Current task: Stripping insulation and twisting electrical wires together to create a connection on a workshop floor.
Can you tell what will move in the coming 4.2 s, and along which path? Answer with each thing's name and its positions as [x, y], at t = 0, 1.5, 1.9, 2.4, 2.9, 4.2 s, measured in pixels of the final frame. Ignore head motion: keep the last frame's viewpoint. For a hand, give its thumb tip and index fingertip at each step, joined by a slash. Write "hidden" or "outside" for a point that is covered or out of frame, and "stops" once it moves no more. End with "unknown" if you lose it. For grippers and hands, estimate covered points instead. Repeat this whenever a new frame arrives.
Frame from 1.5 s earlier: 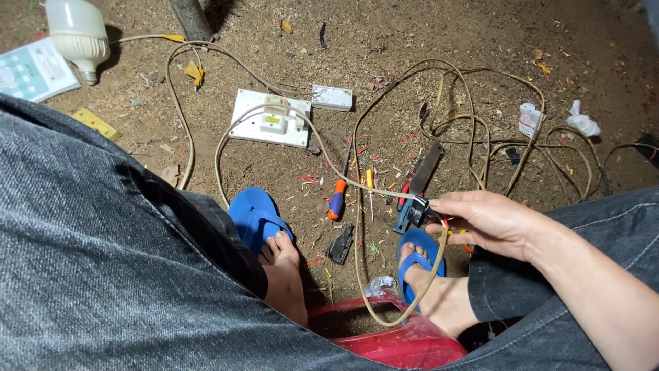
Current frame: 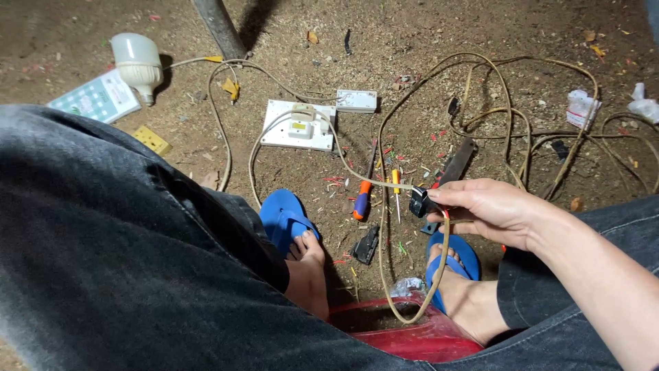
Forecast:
beige spliced electrical cable: [447, 221] [435, 219] [435, 223] [433, 228] [433, 219] [442, 216]
black electrical tape strip: [420, 202] [420, 190] [418, 198] [414, 205] [413, 195] [413, 186]
left hand: [341, 106]/[344, 105] [409, 193]/[406, 193] [409, 197]/[399, 190] [404, 201]/[392, 197] [410, 182]/[399, 186] [402, 191]/[394, 182]
right hand: [430, 193]/[429, 202] [418, 188]/[414, 196] [415, 191]/[411, 198] [410, 198]/[404, 205] [412, 188]/[413, 191] [427, 186]/[413, 184]

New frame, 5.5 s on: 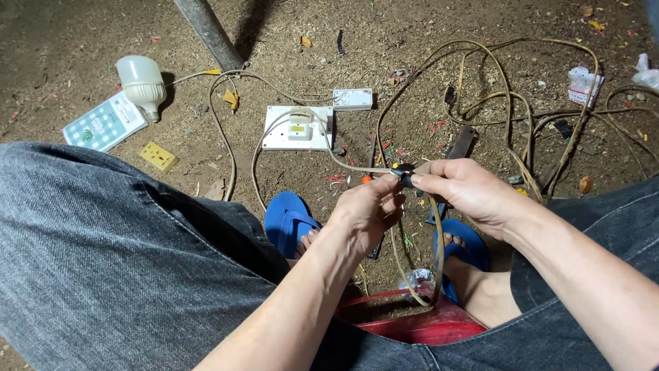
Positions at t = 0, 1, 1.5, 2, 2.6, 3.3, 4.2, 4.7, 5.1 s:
black electrical tape strip: [406, 176] [403, 173] [405, 174] [405, 171] [410, 154] [411, 140] [415, 179] [410, 175] [402, 174]
left hand: [397, 177]/[396, 177] [410, 185]/[400, 179] [406, 182]/[394, 177] [401, 177]/[400, 175] [404, 178]/[403, 177] [401, 180]/[402, 181] [403, 176]/[401, 176] [401, 178]/[397, 179] [400, 182]/[397, 180]
right hand: [413, 180]/[409, 181] [413, 176]/[405, 178] [409, 155]/[406, 167] [402, 154]/[397, 154] [412, 153]/[421, 130] [421, 140]/[425, 119] [409, 169]/[408, 165] [413, 166]/[402, 163] [407, 173]/[400, 161]

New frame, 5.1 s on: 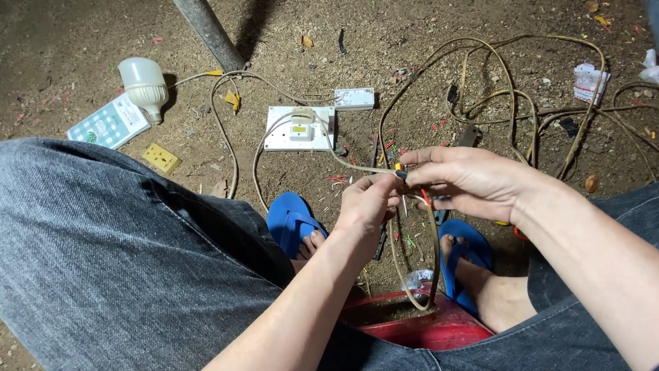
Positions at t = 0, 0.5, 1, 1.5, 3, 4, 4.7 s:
beige spliced electrical cable: [429, 208] [428, 211] [429, 223] [420, 209] [420, 210] [407, 211] [417, 215]
black electrical tape strip: [404, 176] [408, 183] [410, 183] [401, 176] [425, 129] [436, 128] hidden
left hand: [402, 184]/[399, 182] [403, 185]/[403, 189] [398, 181]/[399, 187] [386, 180]/[390, 186] [394, 179]/[395, 183] [394, 185]/[387, 184] [379, 175]/[385, 181]
right hand: [409, 176]/[402, 163] [424, 185]/[409, 170] [410, 185]/[394, 171] [405, 172]/[402, 163] [428, 128]/[431, 124] [459, 135]/[459, 125] [401, 189]/[397, 181]

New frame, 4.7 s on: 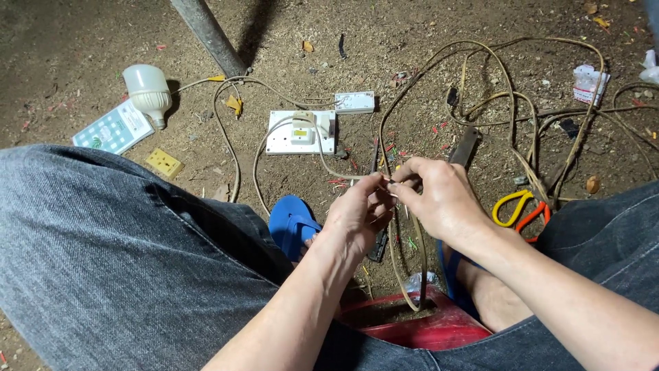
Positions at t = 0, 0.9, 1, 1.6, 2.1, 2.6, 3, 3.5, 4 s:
beige spliced electrical cable: [415, 216] [420, 223] [420, 224] [422, 235] [414, 213] stops
left hand: [377, 177]/[383, 183] [400, 189]/[394, 188] [401, 188]/[394, 189] [393, 187]/[391, 189] [390, 193]/[389, 197] [387, 194]/[389, 197] [388, 194]/[380, 189] [392, 192]/[396, 188] [397, 194]/[395, 204]

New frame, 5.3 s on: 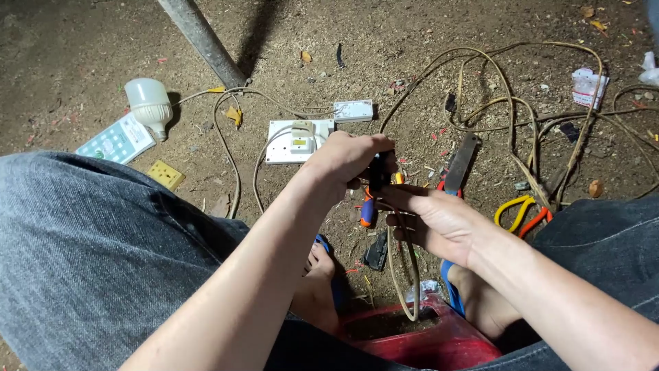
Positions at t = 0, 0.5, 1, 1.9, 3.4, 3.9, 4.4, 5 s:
beige spliced electrical cable: [397, 214] [411, 211] [411, 217] [407, 224] [417, 224] [416, 216] [418, 220] [414, 223]
black electrical tape piece: [377, 173] [388, 187] [394, 196] [388, 199] [393, 206] stops
left hand: [396, 144]/[390, 159] [390, 155]/[380, 164] [395, 191]/[383, 195] [387, 190]/[371, 201] [392, 210]/[381, 192] [382, 206]/[380, 195] [392, 202]/[392, 198] [381, 205]/[382, 213]
right hand: [378, 195]/[376, 193] [385, 186]/[386, 191] [390, 192]/[388, 196] [390, 202]/[394, 194] [388, 203]/[384, 204] [398, 198]/[400, 196] [394, 198]/[402, 194] [387, 205]/[395, 204]

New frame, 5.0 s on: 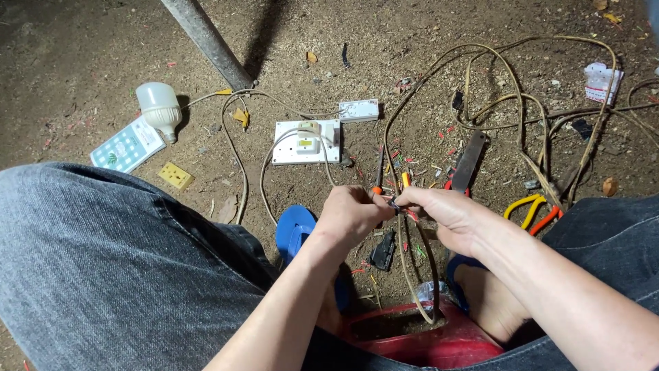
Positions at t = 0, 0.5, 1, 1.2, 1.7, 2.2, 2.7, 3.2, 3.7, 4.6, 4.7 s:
beige spliced electrical cable: [417, 224] [415, 225] [412, 226] [409, 224] [395, 235] [401, 233] [407, 231] [414, 224] [413, 225] [408, 228] [408, 228]
black electrical tape piece: [395, 204] [397, 206] [376, 221] [360, 214] [379, 198] [379, 197] [385, 195] [392, 193] [390, 194] [384, 197] [384, 198]
left hand: [384, 206]/[385, 214] [398, 209]/[387, 214] [394, 202]/[390, 220] [389, 190]/[386, 208] [396, 170]/[394, 188] [398, 163]/[390, 180] [395, 213]/[391, 199] [398, 205]/[393, 179] [401, 199]/[383, 182] [385, 187]/[371, 181] [383, 190]/[371, 184]
right hand: [389, 206]/[397, 205] [392, 209]/[398, 205] [388, 208]/[397, 207] [387, 207]/[386, 207] [377, 213]/[370, 209] [377, 204]/[376, 210] [385, 198]/[388, 207] [379, 188]/[408, 198] [390, 192]/[394, 204] [379, 210]/[383, 200] [381, 209]/[381, 197]

